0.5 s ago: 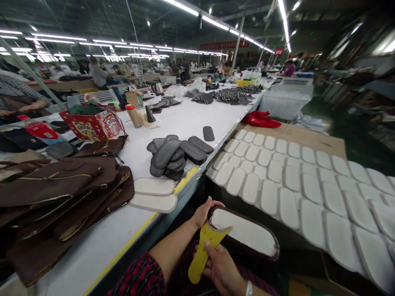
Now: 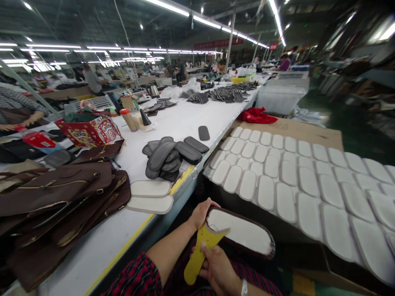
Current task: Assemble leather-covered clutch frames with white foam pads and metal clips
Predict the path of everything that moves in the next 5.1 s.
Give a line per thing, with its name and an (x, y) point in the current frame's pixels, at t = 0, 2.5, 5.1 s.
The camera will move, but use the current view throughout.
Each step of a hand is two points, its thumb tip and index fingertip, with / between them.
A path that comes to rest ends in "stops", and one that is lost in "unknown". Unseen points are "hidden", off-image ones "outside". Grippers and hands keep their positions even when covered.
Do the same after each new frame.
yellow plastic scraper: (202, 248) hidden (133, 228)
left hand: (209, 199)/(219, 209) (150, 179)/(148, 177) (209, 210)/(206, 209)

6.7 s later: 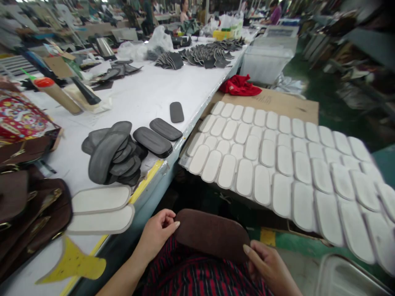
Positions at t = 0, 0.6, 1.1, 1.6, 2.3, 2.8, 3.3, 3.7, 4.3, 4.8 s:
brown oval leather panel: (212, 234) (212, 232) (212, 232) (215, 233) (215, 231) (213, 229) (200, 231) (204, 234) (205, 234) (205, 230)
left hand: (179, 222)/(176, 219) (181, 221)/(175, 217) (182, 222)/(175, 217) (222, 260)/(231, 254) (235, 265)/(243, 259) (227, 265)/(228, 257) (187, 254)/(171, 215) (184, 240)/(175, 215) (175, 233)/(175, 213) (186, 225)/(181, 210)
right hand: (244, 245)/(252, 264) (248, 242)/(252, 259) (247, 243)/(254, 261) (252, 244)/(253, 258) (249, 245)/(251, 255) (243, 243)/(250, 241) (212, 238)/(212, 216) (195, 258)/(195, 221) (187, 262)/(178, 223) (216, 236)/(226, 212)

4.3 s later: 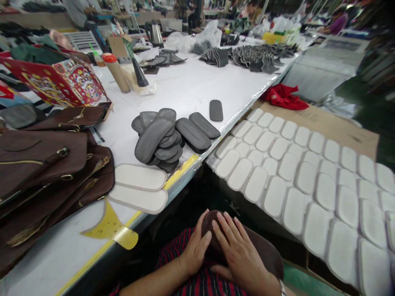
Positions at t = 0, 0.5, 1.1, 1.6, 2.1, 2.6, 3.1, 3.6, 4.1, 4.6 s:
brown oval leather panel: (242, 245) (238, 240) (247, 247) (250, 250) (250, 254) (247, 245) (251, 244) (249, 244) (245, 245) (240, 244)
left hand: (209, 233)/(208, 212) (221, 228)/(213, 211) (222, 225)/(218, 209) (242, 256)/(241, 222) (241, 270)/(245, 232) (244, 271)/(246, 246) (245, 276)/(250, 258) (254, 269)/(263, 272) (248, 271)/(258, 264) (224, 256)/(225, 226)
right hand: (215, 266)/(212, 223) (252, 251)/(263, 229) (282, 261)/(270, 253) (266, 259)/(266, 241) (255, 283)/(261, 242) (255, 276)/(248, 255) (280, 243)/(267, 237) (269, 235)/(258, 240) (260, 258)/(259, 229) (253, 265)/(258, 242)

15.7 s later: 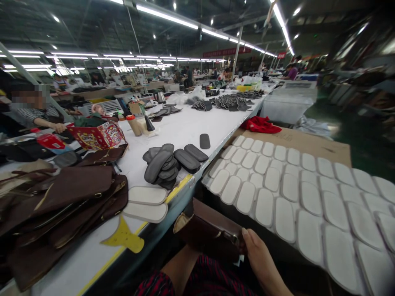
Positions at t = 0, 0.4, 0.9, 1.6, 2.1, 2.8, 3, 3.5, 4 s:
brown leather bag shell: (211, 231) (216, 235) (222, 241) (225, 243) (230, 242) (226, 250) (227, 255) (228, 258) (230, 259)

